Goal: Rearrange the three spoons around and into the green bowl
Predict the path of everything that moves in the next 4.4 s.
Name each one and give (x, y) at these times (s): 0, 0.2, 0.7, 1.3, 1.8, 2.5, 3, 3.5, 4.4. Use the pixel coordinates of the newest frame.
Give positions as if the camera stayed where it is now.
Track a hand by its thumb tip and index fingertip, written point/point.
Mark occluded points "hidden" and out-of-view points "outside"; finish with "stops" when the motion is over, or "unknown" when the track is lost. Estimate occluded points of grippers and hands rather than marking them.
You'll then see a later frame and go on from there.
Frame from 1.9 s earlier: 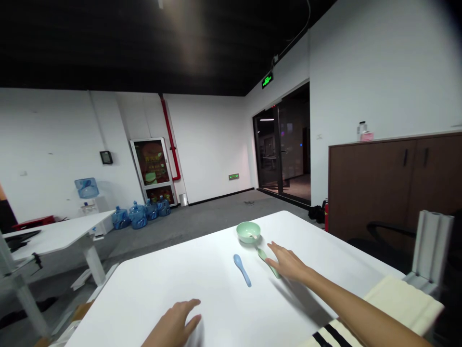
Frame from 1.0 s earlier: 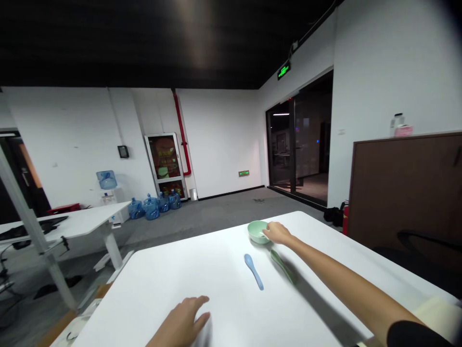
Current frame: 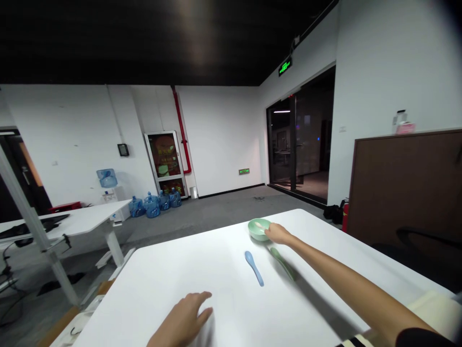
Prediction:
beige spoon: (261, 227) (262, 236) (263, 261) (264, 268) (266, 274) stops
blue spoon: (253, 267) (253, 267) (253, 267) (253, 267) (253, 267) (252, 264) (263, 249) (292, 248) (293, 254)
right hand: (265, 231)/(269, 234) (266, 245)/(269, 250) (268, 270)/(269, 273) (271, 280)/(271, 280) (259, 267)/(260, 263) (256, 273)/(257, 266) (272, 255)/(278, 262) (299, 254)/(301, 256) (302, 262)/(302, 261)

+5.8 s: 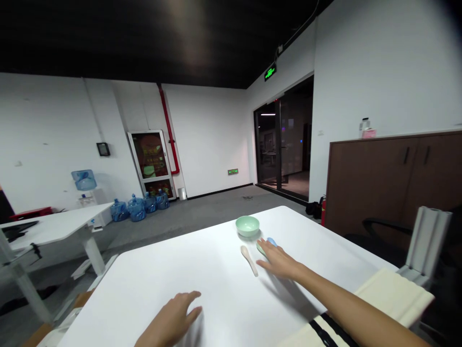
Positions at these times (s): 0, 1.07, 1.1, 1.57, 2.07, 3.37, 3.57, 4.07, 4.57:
beige spoon: (249, 259) (249, 259) (249, 259) (249, 259) hidden (246, 230) stops
right hand: (259, 263)/(257, 241) (260, 261)/(258, 242) (260, 261)/(258, 243) (250, 260)/(257, 259) unknown

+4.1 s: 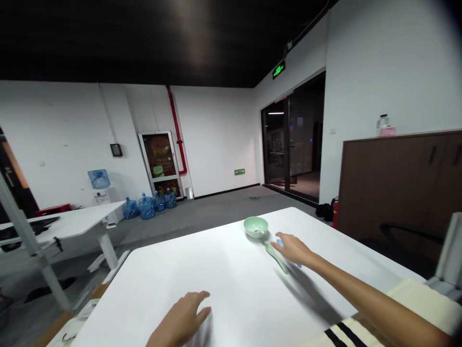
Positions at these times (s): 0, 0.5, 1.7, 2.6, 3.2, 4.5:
beige spoon: (258, 232) (258, 232) (258, 232) (256, 227) (254, 224) (260, 256)
right hand: (272, 242)/(275, 236) (274, 261)/(274, 242) (266, 228)/(267, 227) unknown

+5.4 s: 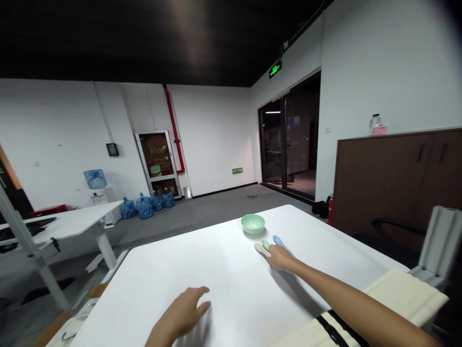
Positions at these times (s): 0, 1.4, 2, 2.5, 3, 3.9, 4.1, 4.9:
green spoon: (266, 246) (270, 248) (248, 250) (247, 258) (249, 262) stops
right hand: (271, 260)/(272, 260) (278, 257)/(277, 256) (256, 260)/(259, 264) (254, 271)/(256, 269) unknown

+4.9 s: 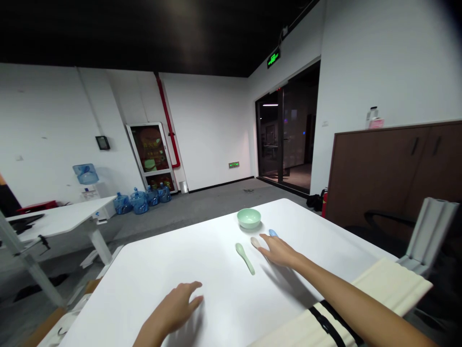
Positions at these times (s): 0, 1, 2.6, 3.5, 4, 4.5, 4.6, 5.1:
beige spoon: (257, 245) (257, 245) (253, 240) (247, 221) (248, 222) stops
right hand: (260, 247)/(259, 237) (260, 250)/(260, 241) (263, 246)/(265, 248) (246, 221)/(251, 220) unknown

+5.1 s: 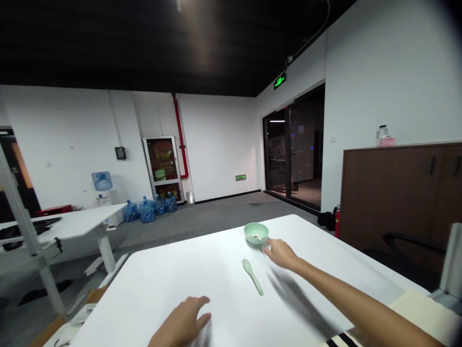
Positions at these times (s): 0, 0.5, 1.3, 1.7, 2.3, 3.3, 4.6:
beige spoon: (258, 238) (254, 235) (283, 235) (292, 248) (295, 253) stops
blue spoon: (287, 254) (287, 254) (287, 254) (287, 254) (287, 254) (274, 258) (271, 258)
right hand: (264, 248)/(267, 247) (255, 235)/(259, 232) (289, 245)/(293, 249) (301, 259)/(302, 260) (300, 259)/(302, 260) (279, 267)/(280, 265) (267, 271)/(266, 252)

